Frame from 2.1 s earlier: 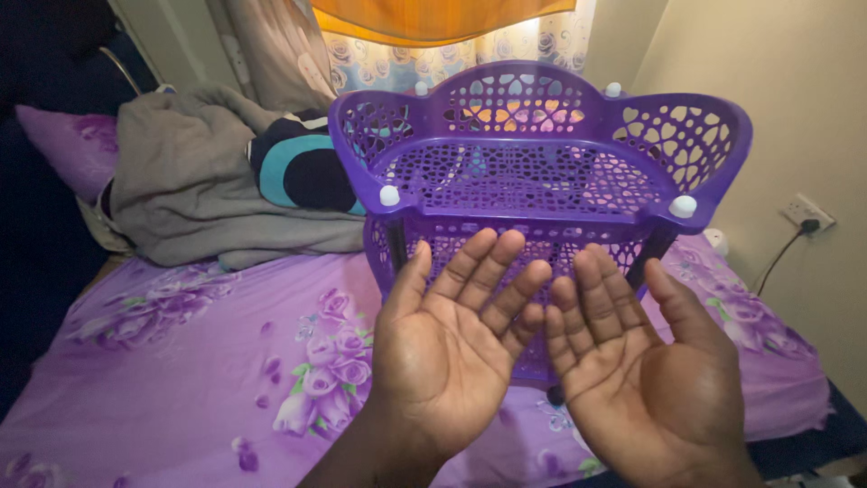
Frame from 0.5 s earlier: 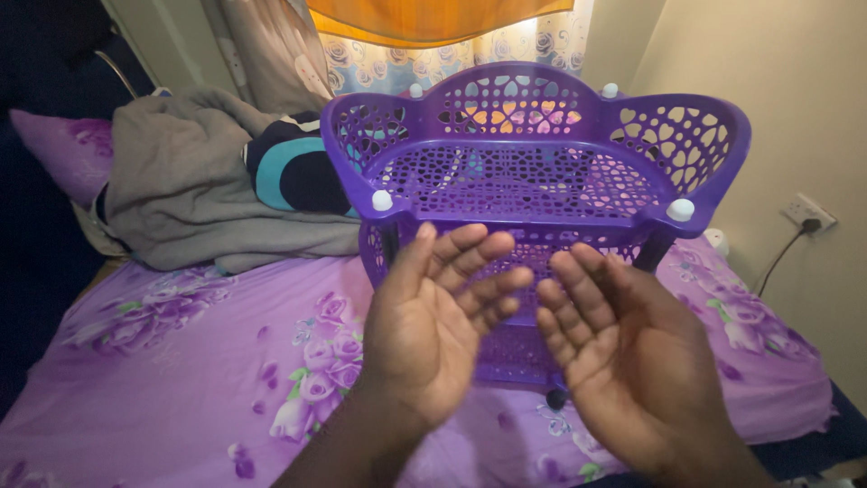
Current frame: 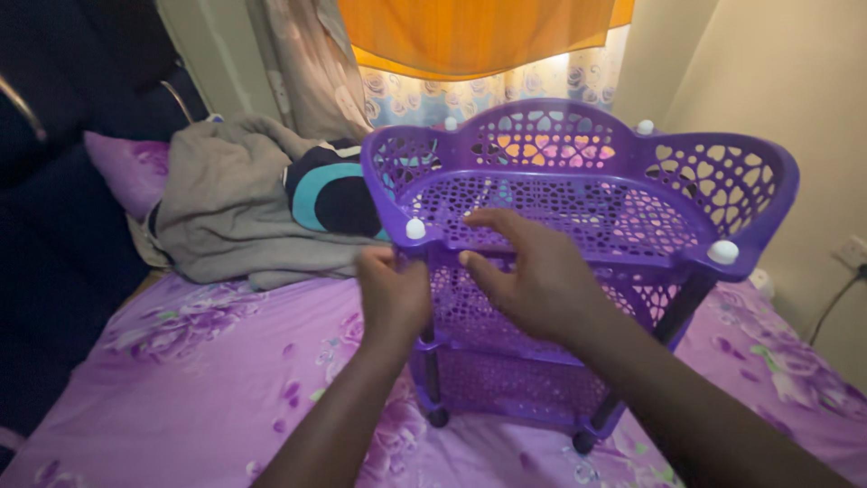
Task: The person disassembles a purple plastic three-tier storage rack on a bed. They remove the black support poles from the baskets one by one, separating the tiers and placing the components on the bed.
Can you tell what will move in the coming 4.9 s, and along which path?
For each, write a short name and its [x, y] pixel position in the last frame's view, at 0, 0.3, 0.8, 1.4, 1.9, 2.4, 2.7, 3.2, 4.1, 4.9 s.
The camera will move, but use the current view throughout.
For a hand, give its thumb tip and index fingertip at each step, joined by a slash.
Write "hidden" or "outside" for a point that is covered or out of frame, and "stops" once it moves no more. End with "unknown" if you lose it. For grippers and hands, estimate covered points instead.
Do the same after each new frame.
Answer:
purple plastic three-tier rack: [555, 264] [568, 265] [578, 269] [566, 284] [560, 284] [566, 285] [573, 287] [568, 279] [564, 294] [574, 283]
black support pole: [427, 301] [433, 285] hidden hidden [444, 324] [451, 330] [452, 324] [455, 314] [462, 330] [463, 330]
left hand: [421, 258]/[396, 254] [450, 266]/[440, 259] [499, 287]/[488, 266] [453, 265]/[470, 254] [428, 288]/[392, 220] [492, 289]/[481, 244] [492, 288]/[477, 251] [495, 268]/[481, 234] [473, 252]/[476, 237] [438, 333]/[453, 338]
right hand: [471, 267]/[478, 223] [458, 267]/[469, 217] [426, 255]/[452, 234] [415, 268]/[438, 240] [457, 331]/[456, 325] [429, 301]/[425, 298] [434, 299]/[433, 289] [431, 289]/[436, 312] [441, 306]/[446, 316] [446, 306]/[452, 324]

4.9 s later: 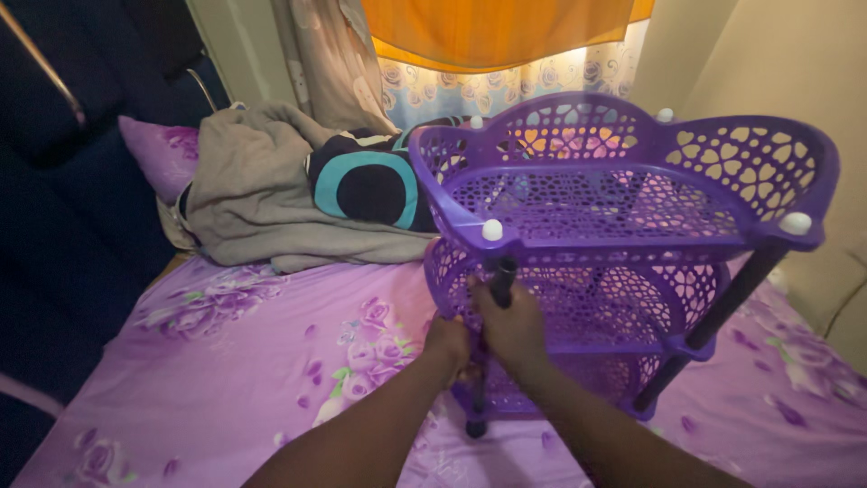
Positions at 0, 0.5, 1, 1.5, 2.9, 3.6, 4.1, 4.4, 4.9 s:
purple plastic three-tier rack: [599, 264] [595, 266] [592, 261] [592, 261] [592, 261] [576, 248] [532, 275] stops
black support pole: [493, 306] [507, 311] [594, 312] [679, 145] [603, 205] stops
black support pole: [733, 298] [733, 298] [733, 298] [733, 298] [733, 298] [708, 269] [613, 302] [598, 325] [603, 333]
left hand: [460, 313]/[473, 319] [457, 315]/[464, 320] [528, 340]/[524, 321] [619, 178]/[615, 176] [577, 235]/[567, 242] [513, 181]/[516, 187] [432, 187]/[443, 199] [443, 206]/[458, 249] [681, 325]/[692, 252]
right hand: [474, 285]/[479, 302] [484, 287]/[497, 306] [572, 256]/[549, 299] [661, 220]/[589, 246] [703, 305]/[744, 334] [683, 242]/[673, 251] [582, 282]/[580, 282] [566, 301]/[562, 315] [562, 330]/[568, 297]

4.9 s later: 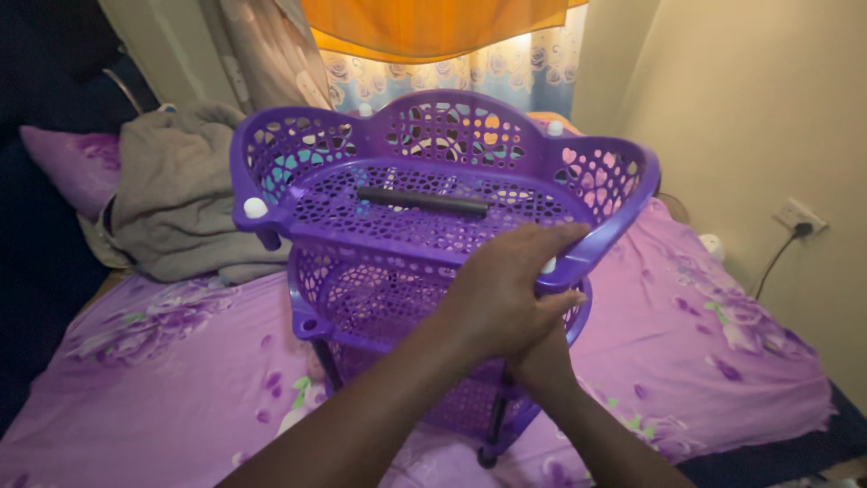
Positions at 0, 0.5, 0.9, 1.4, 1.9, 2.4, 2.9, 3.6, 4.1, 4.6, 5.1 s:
black support pole: [527, 318] [534, 324] [539, 329] [533, 328] [538, 331] [539, 329] [542, 332] [543, 329] [601, 329] [602, 179] [427, 202]
left hand: [581, 305]/[587, 232] [586, 275]/[600, 245] [597, 267]/[605, 228] [589, 265]/[597, 230] [590, 268]/[601, 234] [586, 275]/[600, 238] [592, 286]/[603, 242] [576, 257]/[591, 250] [567, 255]/[580, 243] [464, 158]/[501, 166] [352, 170]/[353, 176]
right hand: [495, 316]/[501, 283] [507, 308]/[505, 309] [509, 308]/[506, 319] [505, 311]/[509, 318] [512, 319]/[511, 326] [516, 304]/[515, 322] [522, 329]/[517, 330] [519, 320]/[519, 319] [607, 297]/[587, 320] [680, 150]/[612, 209] [491, 222]/[506, 215]

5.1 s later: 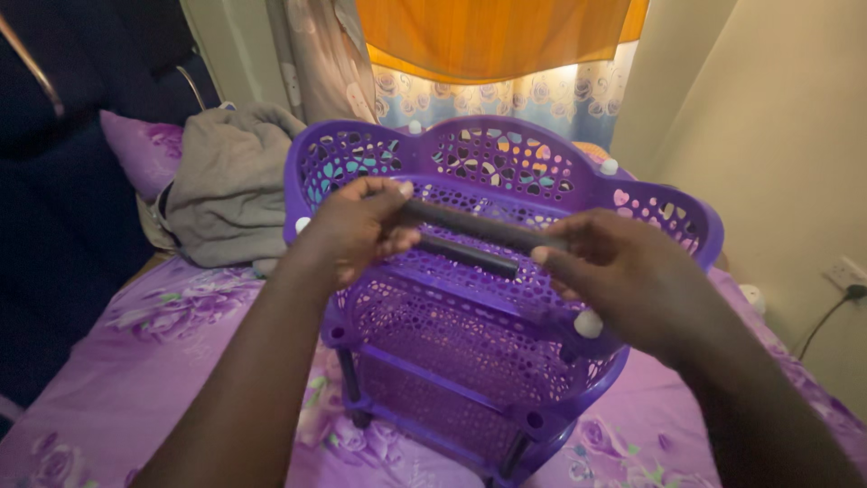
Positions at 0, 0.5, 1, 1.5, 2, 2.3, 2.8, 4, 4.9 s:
purple plastic three-tier rack: [488, 298] [488, 298] [488, 298] [493, 308] [485, 300] [506, 288] [521, 278] [491, 295] [535, 286]
black support pole: [485, 229] [471, 257] stops
black support pole: hidden hidden hidden hidden hidden hidden [632, 314] [590, 345] [510, 351]
left hand: [405, 189]/[404, 195] [449, 262]/[461, 273] [496, 392]/[485, 421] [481, 396]/[475, 403] [464, 390]/[470, 395] [459, 384]/[448, 365] [434, 329]/[432, 317] [463, 390]/[450, 400] [410, 295]/[417, 306]
right hand: [539, 255]/[553, 249] [495, 278]/[515, 259] [845, 159]/[831, 145] [591, 292]/[581, 296] [599, 319]/[582, 328] [622, 333]/[596, 347] [569, 375]/[569, 379] [559, 355]/[571, 322] [480, 371]/[491, 368]

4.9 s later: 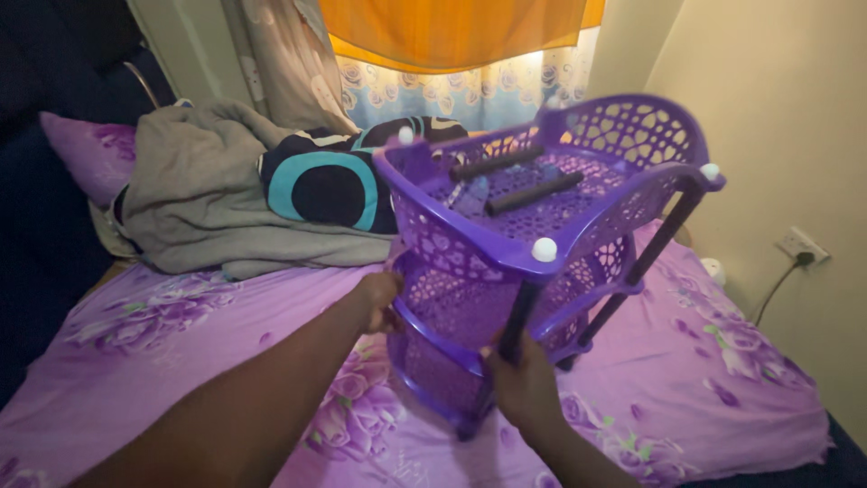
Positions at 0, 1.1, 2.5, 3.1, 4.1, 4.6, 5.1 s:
purple plastic three-tier rack: [528, 264] [508, 288] [516, 278] [518, 280] [507, 279] [501, 276] [501, 268]
black support pole: [516, 329] [486, 333] [488, 316] [496, 319] [489, 326] [497, 318] [635, 74]
left hand: [404, 280]/[411, 291] [522, 271]/[520, 222] [483, 291]/[515, 272] [484, 264]/[510, 266] [481, 384]/[449, 353] [486, 386]/[456, 353] [483, 385]/[461, 352]
right hand: [485, 351]/[495, 347] [466, 314]/[456, 309] [463, 306]/[466, 306] [468, 300]/[474, 330] [473, 329]/[489, 307] [506, 312]/[496, 278] [687, 91]/[716, 38]

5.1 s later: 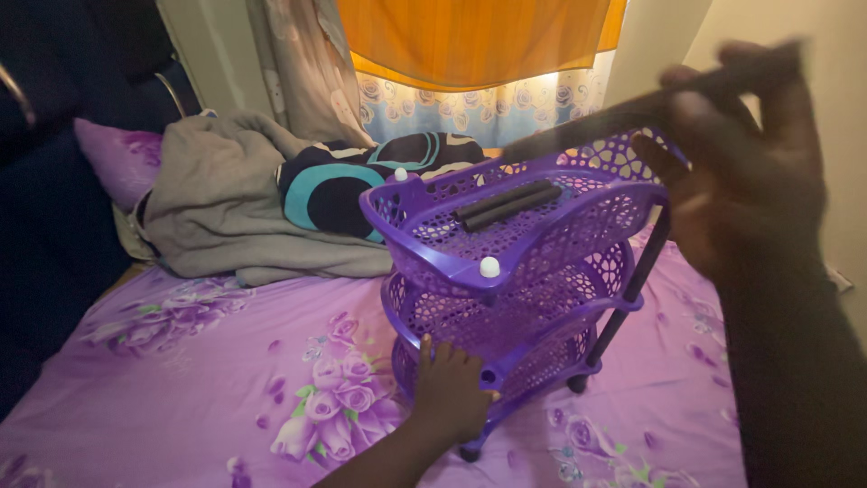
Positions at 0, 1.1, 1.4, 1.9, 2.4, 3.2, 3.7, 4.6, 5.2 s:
purple plastic three-tier rack: [518, 282] [514, 277] [516, 284] [516, 284] [528, 278] [509, 275] [504, 302] [498, 307] [509, 308]
black support pole: [650, 106] [463, 227] [477, 230] stops
left hand: [498, 395]/[475, 362] [497, 394]/[475, 359] [490, 373]/[477, 349] [518, 404]/[504, 401] [451, 353]/[434, 360] [373, 300]/[371, 289] [373, 306]/[373, 304] [535, 376]/[515, 363] [543, 372]/[526, 366]
right hand: [702, 124]/[727, 80] [501, 215]/[496, 186] [598, 216]/[589, 206] [648, 295]/[651, 300] [636, 293]/[626, 293] [638, 337]/[621, 333] [626, 394]/[611, 388] [592, 398]/[593, 400] [611, 380]/[633, 355]

